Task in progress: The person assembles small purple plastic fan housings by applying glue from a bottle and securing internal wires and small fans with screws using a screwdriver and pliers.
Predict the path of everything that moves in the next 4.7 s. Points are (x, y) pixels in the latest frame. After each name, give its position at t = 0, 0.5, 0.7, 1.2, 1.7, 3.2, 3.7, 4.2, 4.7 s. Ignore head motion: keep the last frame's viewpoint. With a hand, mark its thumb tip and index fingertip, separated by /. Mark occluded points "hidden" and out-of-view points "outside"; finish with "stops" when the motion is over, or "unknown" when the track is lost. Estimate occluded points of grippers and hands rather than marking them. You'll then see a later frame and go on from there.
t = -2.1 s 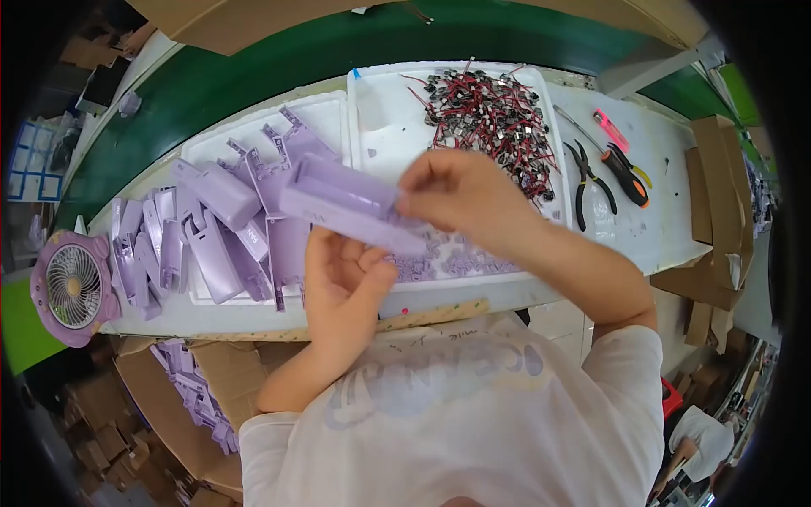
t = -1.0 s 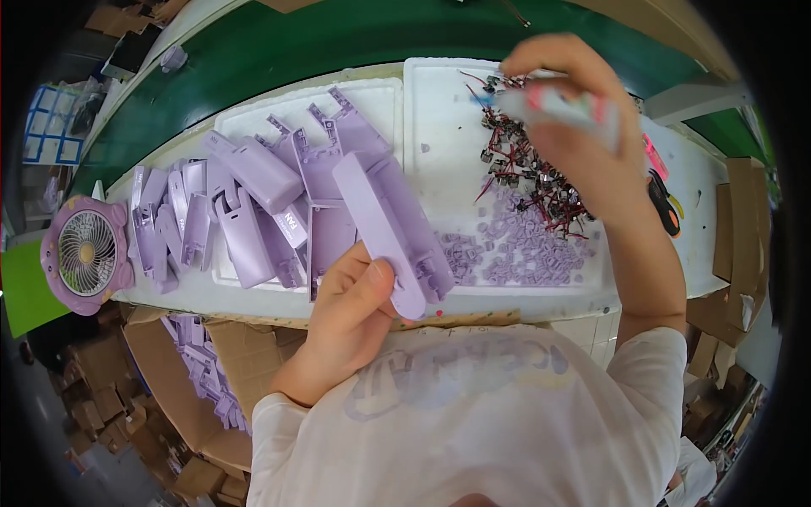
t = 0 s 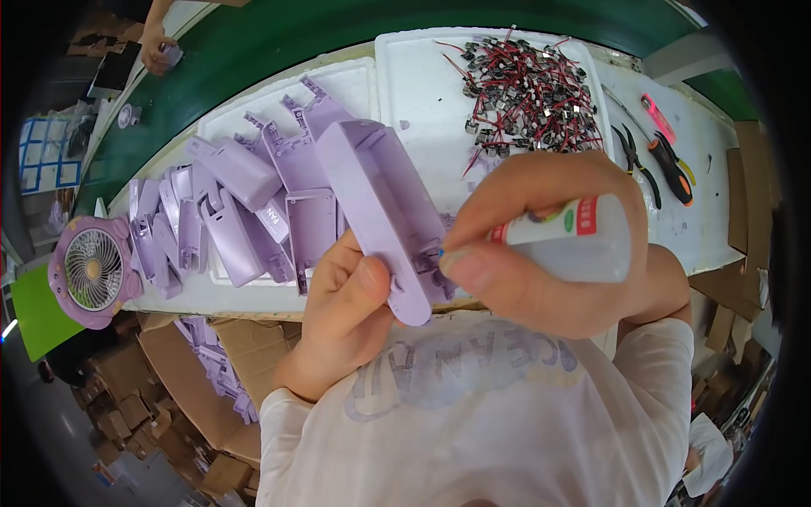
purple plastic fan housing: (385, 218) (383, 218) (380, 218) (328, 232) (372, 271) (418, 252) (426, 239) (424, 222) (418, 132)
glue bottle with blue tip: (558, 238) (549, 239) (564, 246) (476, 40) (399, 72) stops
small component with red wires: hidden hidden hidden hidden hidden (432, 200) (428, 190) (422, 182) hidden
left hand: (368, 262)/(419, 214) (357, 262)/(412, 209) (353, 269)/(407, 213) (372, 279)/(371, 215) (414, 364)/(359, 208) (378, 224)/(421, 186) (399, 224)/(404, 166) (387, 193)/(413, 164) (388, 201)/(429, 163)
right hand: (463, 272)/(464, 240) (459, 273)/(463, 249) (473, 277)/(472, 252) (469, 75)/(469, 77) (488, 117)/(484, 109) (466, 202)/(454, 191) (454, 194)/(445, 180) (456, 188)/(426, 149) (455, 217)/(466, 198)

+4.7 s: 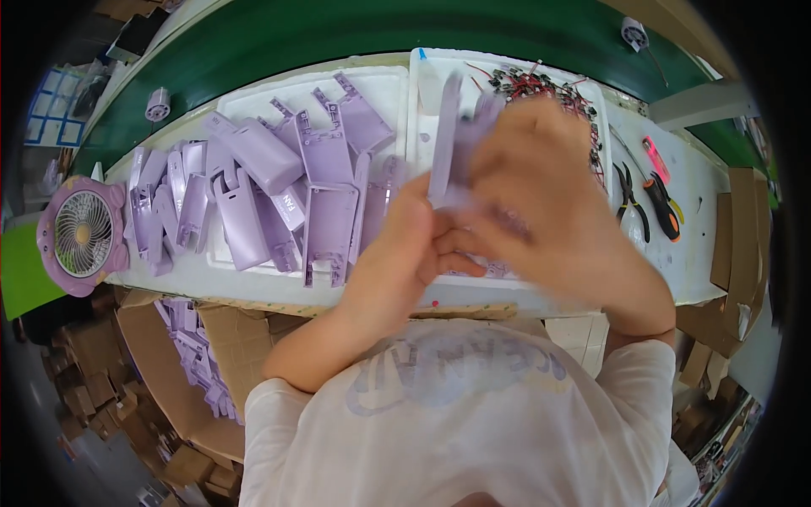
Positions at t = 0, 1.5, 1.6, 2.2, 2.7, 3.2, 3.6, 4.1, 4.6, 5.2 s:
purple plastic fan housing: (464, 142) (655, 85) stops
purple plastic fan housing: hidden (433, 257) (428, 255) (440, 258) (419, 233) (393, 243) (412, 263) (405, 249) (405, 245) (381, 238)
left hand: (425, 199)/(461, 173) (407, 246)/(449, 231) (389, 229)/(443, 230) (418, 248)/(448, 203) (436, 267)/(451, 230) (427, 283)/(418, 208) (438, 307)/(442, 241) (432, 291)/(447, 222) (418, 293)/(448, 218) (411, 279)/(416, 213)
right hand: (481, 224)/(495, 208) (654, 167)/(662, 164) (649, 180)/(656, 180) (658, 197)/(668, 184) (507, 236)/(504, 226) (512, 187)/(514, 169) (498, 187)/(499, 181) (489, 188)/(490, 182) (496, 228)/(491, 211) (512, 184)/(515, 174)

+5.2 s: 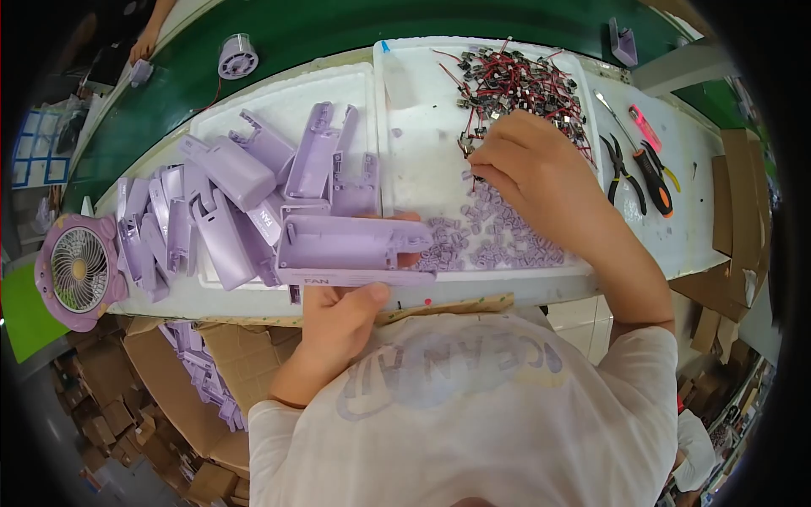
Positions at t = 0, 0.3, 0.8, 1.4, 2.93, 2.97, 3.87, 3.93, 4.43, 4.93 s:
purple plastic fan housing: (352, 250) (369, 261) (357, 258) (374, 262) (351, 237) (351, 237) (342, 233) (343, 234) (339, 238) (337, 257)
glue bottle with blue tip: (397, 79) (397, 79) (397, 79) (397, 79) (398, 78) (398, 77) (493, 187) (494, 187) (505, 201) (434, 53)
tiny purple plastic switch piece: (397, 132) (397, 133) (398, 155) (444, 206) hidden hidden hidden hidden hidden hidden
left hand: (388, 288)/(387, 218) (402, 300)/(398, 228) (382, 297)/(393, 218) (409, 307)/(418, 230) (342, 262)/(371, 228) (338, 262)/(370, 227) (334, 302)/(386, 244) (334, 298)/(387, 244) (319, 286)/(376, 232) (371, 315)/(332, 209)
right hand: (486, 171)/(487, 161) (413, 143)/(418, 133) (421, 166)/(413, 157) (465, 209)/(460, 197) (412, 76)/(390, 63) (412, 75)/(394, 60) (387, 251)/(413, 248) (386, 253)/(413, 249) (400, 263)/(414, 251) (431, 66)/(413, 49)

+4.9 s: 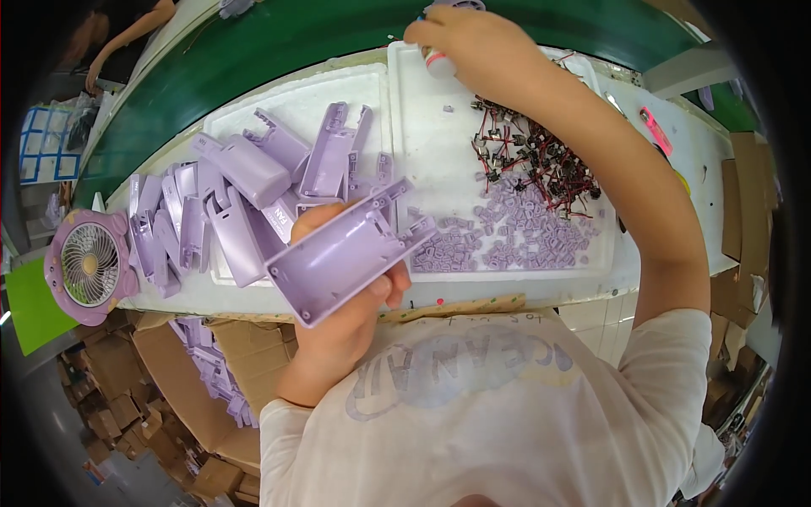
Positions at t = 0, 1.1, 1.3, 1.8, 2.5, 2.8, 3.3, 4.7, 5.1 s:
purple plastic fan housing: (347, 253) (395, 260) (390, 264) (384, 283) (361, 276) (369, 282) (351, 295) (360, 278) (349, 273)
glue bottle with blue tip: (437, 56) (410, 78) stops
orange and black screwdriver: (651, 164) (651, 164) (647, 162) (622, 203) (543, 276) (541, 288) (511, 309) (517, 297) (510, 292)
left hand: (380, 309)/(342, 208) (385, 280)/(390, 200) (342, 246)/(404, 199) (347, 242)/(414, 207) (358, 254)/(386, 220) (379, 277)/(396, 248) (379, 306)/(389, 275) (394, 289)/(385, 268) (382, 271)/(379, 253)
right hand: (436, 68)/(418, 51) (520, 158)/(518, 143) (640, 155)/(649, 139) (622, 223)/(621, 194) (567, 302)/(560, 254) (573, 312)/(562, 266) (532, 334)/(506, 282) (535, 324)/(511, 273) (530, 320)/(503, 270)

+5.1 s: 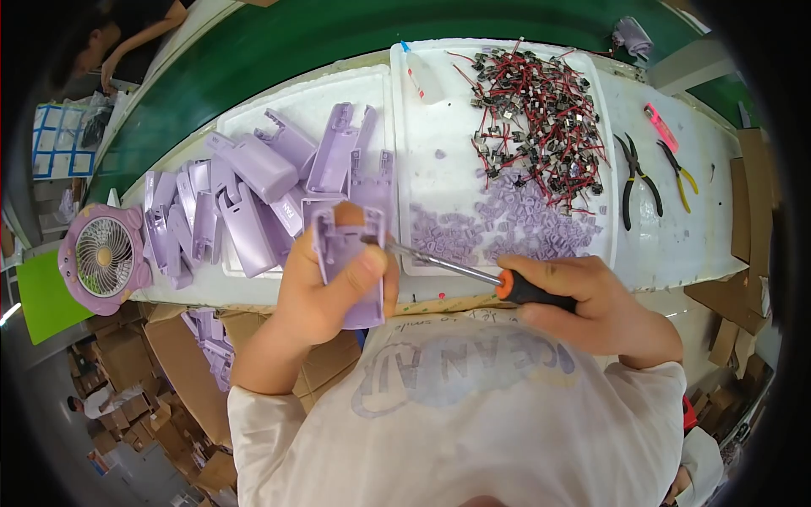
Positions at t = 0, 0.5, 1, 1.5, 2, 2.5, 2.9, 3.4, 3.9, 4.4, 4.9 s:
purple plastic fan housing: (351, 262) (249, 280) (420, 257) (422, 270) (423, 265) (417, 273) (425, 273) (430, 287) (433, 288) (451, 270) (436, 247)
orange and black screwdriver: (508, 285) (640, 238) (653, 138) stops
tiny purple plastic switch piece: (440, 155) (440, 155) (440, 155) (444, 177) (449, 202) (454, 218) (451, 240) (423, 257) hidden hidden hidden
left hand: (382, 260)/(382, 245) (217, 270)/(288, 243) (395, 250)/(423, 214) (406, 285)/(418, 214) (402, 278)/(422, 197) (388, 283)/(427, 211) (432, 320)/(425, 226) (463, 322)/(431, 234) (463, 321)/(424, 233) (463, 288)/(429, 220) (415, 235)/(430, 186)
right hand: (531, 317)/(504, 265) (645, 266)/(637, 232) (553, 145)/(546, 125) (463, 159)/(460, 155) (463, 210)/(456, 200) (482, 228)/(468, 211) (471, 251)/(468, 234) (442, 269)/(448, 257) (446, 265)/(444, 237) (457, 242)/(451, 216) (627, 195)/(639, 181)

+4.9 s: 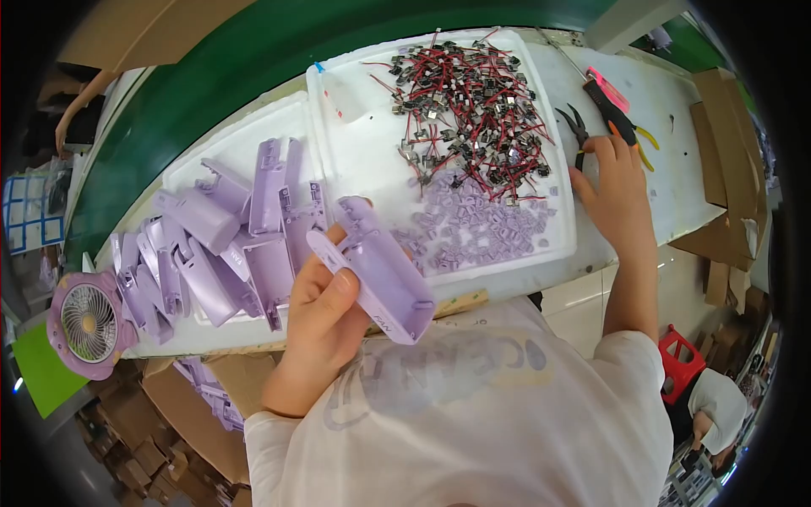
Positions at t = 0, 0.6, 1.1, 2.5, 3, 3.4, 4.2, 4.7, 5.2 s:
purple plastic fan housing: (375, 271) (371, 282) (370, 302) (379, 314) (379, 310) (374, 298) (364, 312) (358, 265) (362, 283)
black-handled needle-nose pliers: (584, 141) (523, 237) (458, 260) (475, 265) (475, 262) (461, 252) (448, 263) (505, 210) hidden
left hand: (346, 267)/(364, 208) (378, 337)/(359, 222) (399, 359)/(357, 250) (405, 364)/(367, 255) (405, 358)/(367, 257) (411, 341)/(365, 243) (412, 344)/(334, 261) (368, 309)/(337, 210) (311, 253)/(369, 235)
right hand: (582, 169)/(592, 152) (540, 262)/(557, 247) (497, 276)/(505, 264) (512, 277)/(521, 264) (509, 277)/(522, 265) (501, 271)/(507, 260) (484, 288)/(484, 274) (529, 238)/(530, 221) (556, 152)/(564, 142)

